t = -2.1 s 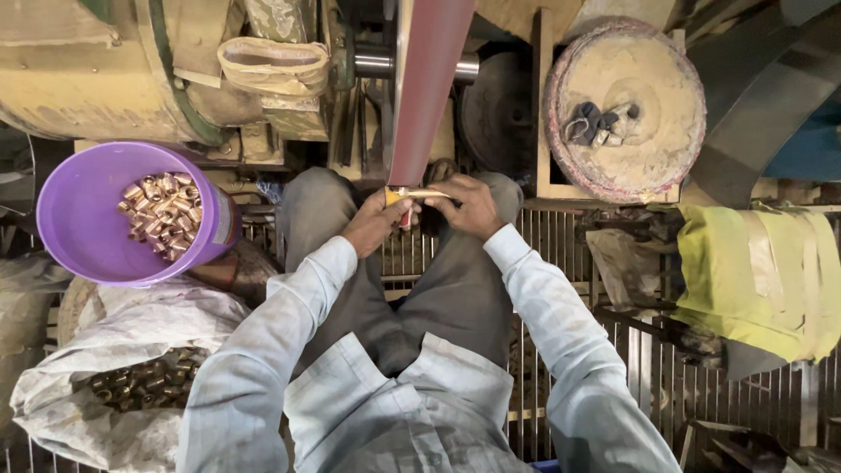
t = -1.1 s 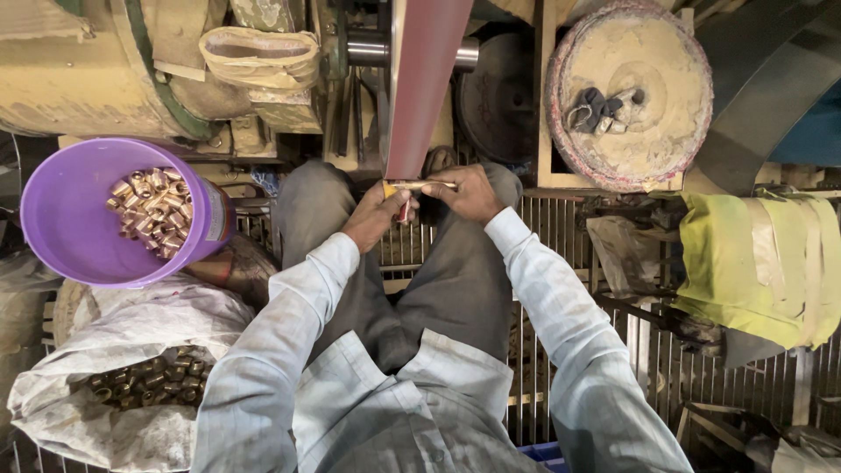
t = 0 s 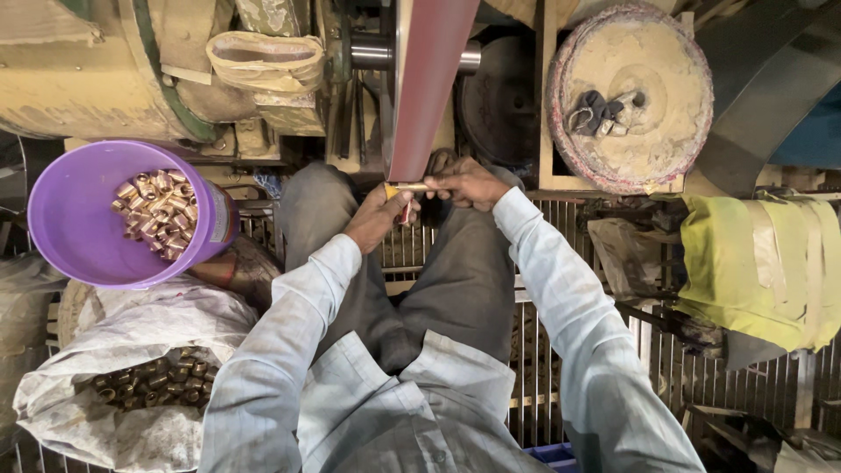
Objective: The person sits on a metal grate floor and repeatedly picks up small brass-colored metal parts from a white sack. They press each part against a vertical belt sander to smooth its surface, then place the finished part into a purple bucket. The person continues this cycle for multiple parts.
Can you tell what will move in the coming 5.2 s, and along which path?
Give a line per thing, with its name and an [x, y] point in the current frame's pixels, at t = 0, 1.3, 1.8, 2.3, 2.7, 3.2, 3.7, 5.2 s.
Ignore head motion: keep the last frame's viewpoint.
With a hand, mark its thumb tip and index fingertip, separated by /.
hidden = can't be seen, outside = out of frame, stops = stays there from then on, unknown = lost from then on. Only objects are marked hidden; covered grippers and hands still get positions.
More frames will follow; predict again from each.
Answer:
right hand: [430, 180]/[437, 193] [432, 190]/[431, 176] [430, 192]/[429, 180] [427, 189]/[428, 183] [427, 184]/[435, 193] [432, 199]/[430, 186] [431, 193]/[430, 176] [428, 171]/[435, 202]

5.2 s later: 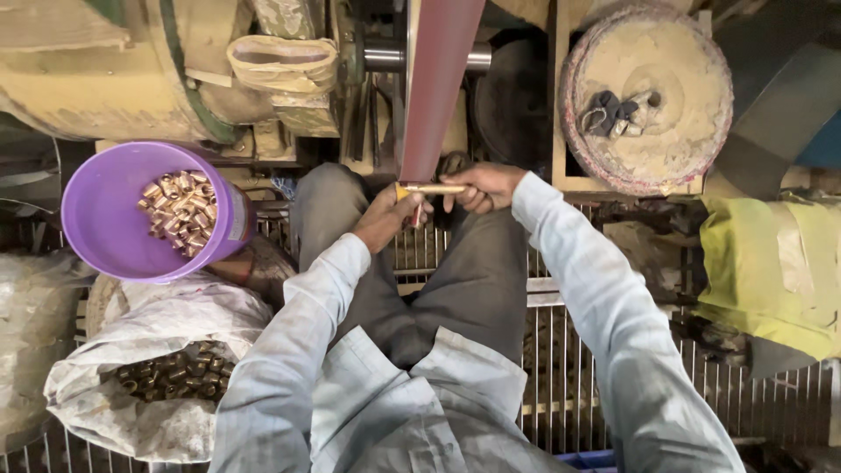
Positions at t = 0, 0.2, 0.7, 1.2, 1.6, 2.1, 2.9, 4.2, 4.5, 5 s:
brass holding rod: [444, 189] [453, 220] [440, 190] [437, 187] [427, 227] [342, 308] [374, 316] [366, 338] [356, 350] [409, 347]
small yellow and red support tool: [402, 193] [401, 220] [401, 194] [401, 191] [386, 225] hidden hidden hidden [164, 427] [326, 372]
small brass sleeve: [417, 188] [417, 216] [415, 189] [415, 187] [400, 219] hidden hidden hidden hidden hidden
small brass sleeve: hidden hidden hidden hidden hidden hidden hidden hidden [190, 391] [366, 361]
left hand: [419, 193]/[424, 193] [420, 228]/[426, 201] [419, 198]/[425, 194] [418, 193]/[423, 195] [404, 225]/[410, 213] [249, 264]/[266, 262] [121, 351]/[153, 347] [249, 345]/[230, 342] [185, 405]/[176, 391] [365, 374]/[366, 352]
right hand: [442, 175]/[448, 205] [453, 237]/[451, 215] [446, 197]/[446, 179] [446, 185]/[449, 189] [444, 217]/[441, 243] [355, 325]/[365, 319] [386, 331]/[374, 329] [368, 355]/[369, 337] [360, 365]/[357, 342] [402, 373]/[402, 339]

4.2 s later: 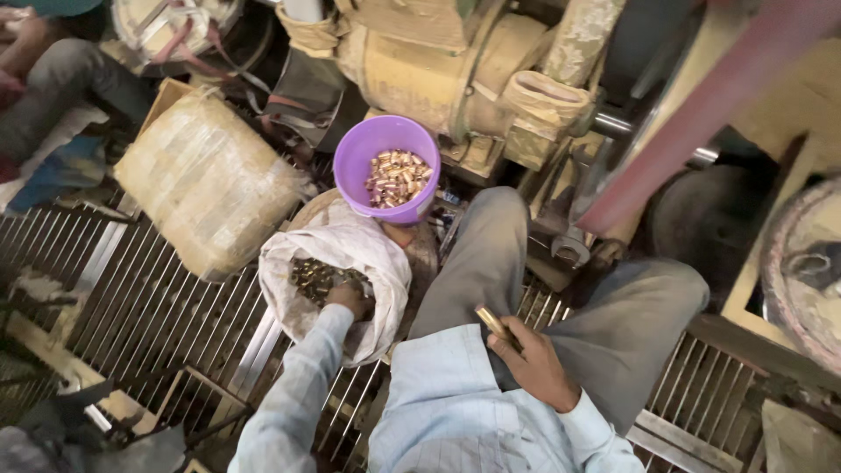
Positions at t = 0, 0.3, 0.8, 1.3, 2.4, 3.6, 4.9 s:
brass holding rod: [495, 326] [490, 324] [545, 341] [549, 363] [550, 331] [553, 318] [620, 295]
small yellow and red support tool: hidden [316, 304] [462, 325] [500, 339] [502, 309] hidden [567, 269]
small brass sleeve: hidden [344, 291] [497, 335] [531, 352] [537, 318] [537, 299] [589, 277]
left hand: [375, 297]/[363, 288] [337, 298]/[336, 285] [492, 344]/[500, 329] [521, 359]/[534, 347] [527, 312]/[537, 316] [517, 273]/[537, 287] [581, 285]/[593, 273]
right hand: [491, 339]/[497, 327] [489, 337]/[493, 319] [528, 359]/[542, 331] [529, 363]/[544, 347] [555, 346]/[565, 320] [547, 324]/[556, 311] [611, 300]/[619, 281]

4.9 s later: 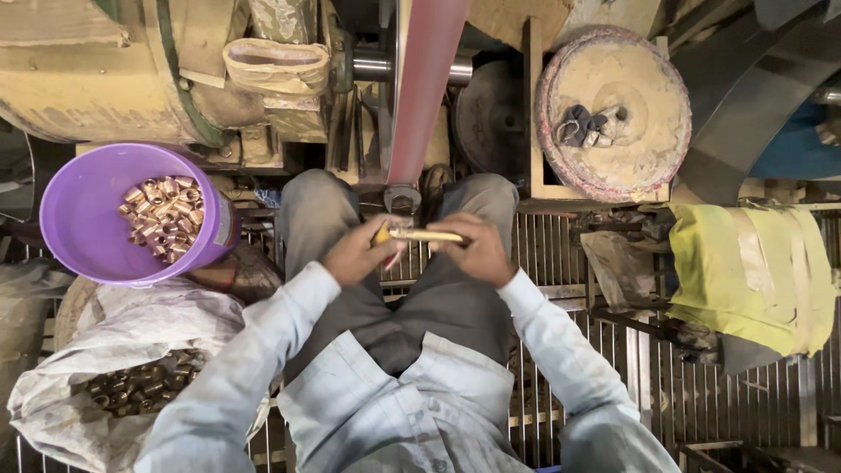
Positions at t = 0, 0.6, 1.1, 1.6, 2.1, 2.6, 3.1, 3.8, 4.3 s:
brass holding rod: [438, 236] [428, 190] [429, 188] [421, 212] [438, 214] [422, 187] [416, 185] [428, 256] [426, 211]
small yellow and red support tool: [382, 236] [385, 194] [382, 192] [384, 216] [386, 213] [382, 190] [380, 189] [379, 259] [382, 213]
small brass sleeve: [405, 234] [401, 190] [398, 187] [398, 209] [405, 210] [397, 186] [395, 184] [399, 255] [397, 209]
left hand: [401, 246]/[408, 226] [401, 195]/[407, 201] [397, 189]/[404, 195] [401, 221]/[401, 210] [407, 217]/[408, 213] [401, 190]/[404, 200] [397, 188]/[400, 197] [401, 271]/[406, 239] [400, 217]/[405, 212]
right hand: [432, 246]/[430, 225] [427, 195]/[426, 180] [425, 191]/[425, 181] [438, 209]/[432, 224] [430, 223]/[430, 205] [424, 189]/[424, 178] [424, 184]/[425, 192] [436, 265]/[437, 242] [429, 221]/[429, 202]

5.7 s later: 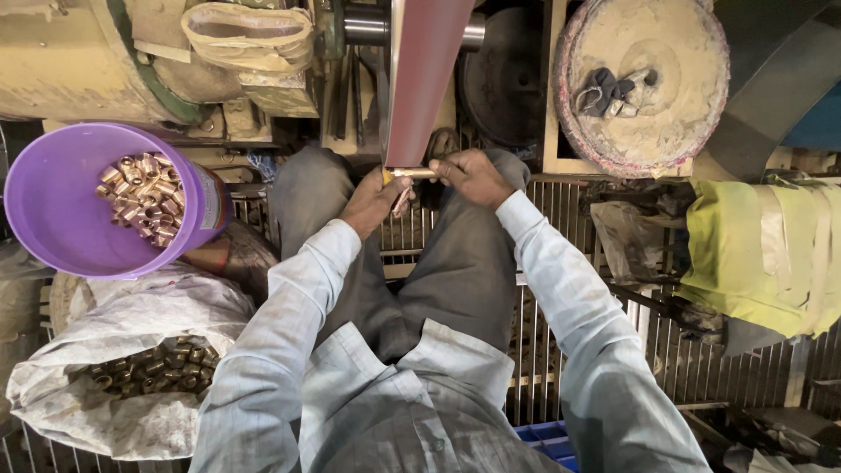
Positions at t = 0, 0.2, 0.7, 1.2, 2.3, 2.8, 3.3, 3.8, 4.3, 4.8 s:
brass holding rod: [424, 173] [424, 173] [441, 216] [430, 201] [423, 173] [422, 173] [431, 177] [406, 283] [356, 357] [320, 349]
small yellow and red support tool: [388, 176] [387, 178] [385, 219] [392, 204] [389, 176] [389, 178] [389, 181] [366, 281] [313, 349] hidden
small brass sleeve: [402, 172] [400, 172] [405, 213] [407, 200] [402, 172] [403, 172] [403, 175] [383, 275] [341, 350] [305, 347]
left hand: [407, 179]/[410, 178] [406, 179]/[409, 179] [404, 222]/[416, 206] [411, 209]/[419, 197] [409, 178]/[414, 177] [409, 178]/[413, 179] [409, 183]/[413, 182] [388, 290]/[391, 258] [336, 350]/[349, 325] [298, 316]/[314, 331]
right hand: [433, 164]/[437, 180] [434, 162]/[436, 183] [441, 233]/[443, 220] [443, 212]/[442, 193] [435, 174]/[435, 169] [433, 169]/[439, 185] [435, 165]/[440, 190] [432, 295]/[426, 305] [367, 365]/[374, 376] [325, 370]/[343, 358]

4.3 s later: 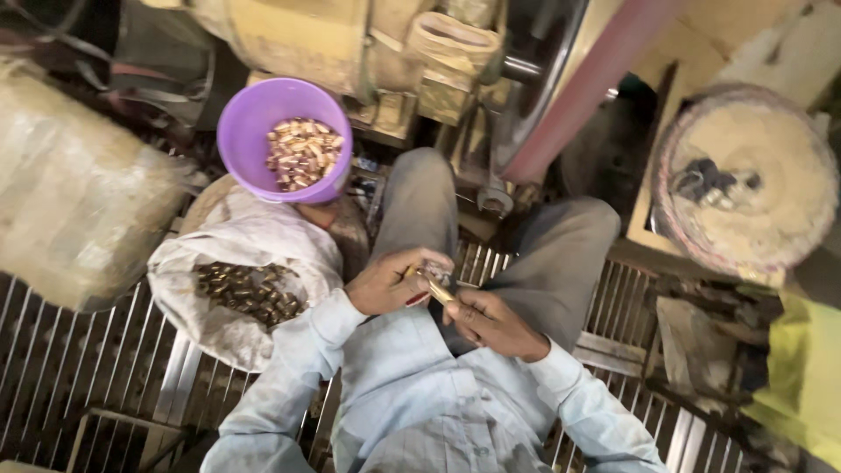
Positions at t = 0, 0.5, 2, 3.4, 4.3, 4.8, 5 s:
brass holding rod: [443, 296] [406, 289] [416, 294] [434, 292] [431, 293] [421, 298] [438, 292]
small brass sleeve: [432, 285] [394, 282] [394, 276] hidden hidden hidden hidden
small brass sleeve: hidden hidden hidden hidden hidden [349, 278] [408, 280]
left hand: [431, 280]/[446, 267] [398, 253]/[404, 275] [402, 239]/[400, 262] [226, 135]/[233, 141] [302, 286]/[295, 273] [334, 286]/[351, 273] [393, 287]/[402, 272]
right hand: [451, 305]/[451, 322] [408, 304]/[422, 304] [410, 299]/[404, 293] [430, 300]/[432, 283] [427, 304]/[429, 285] [422, 313]/[428, 291] [441, 310]/[446, 296]

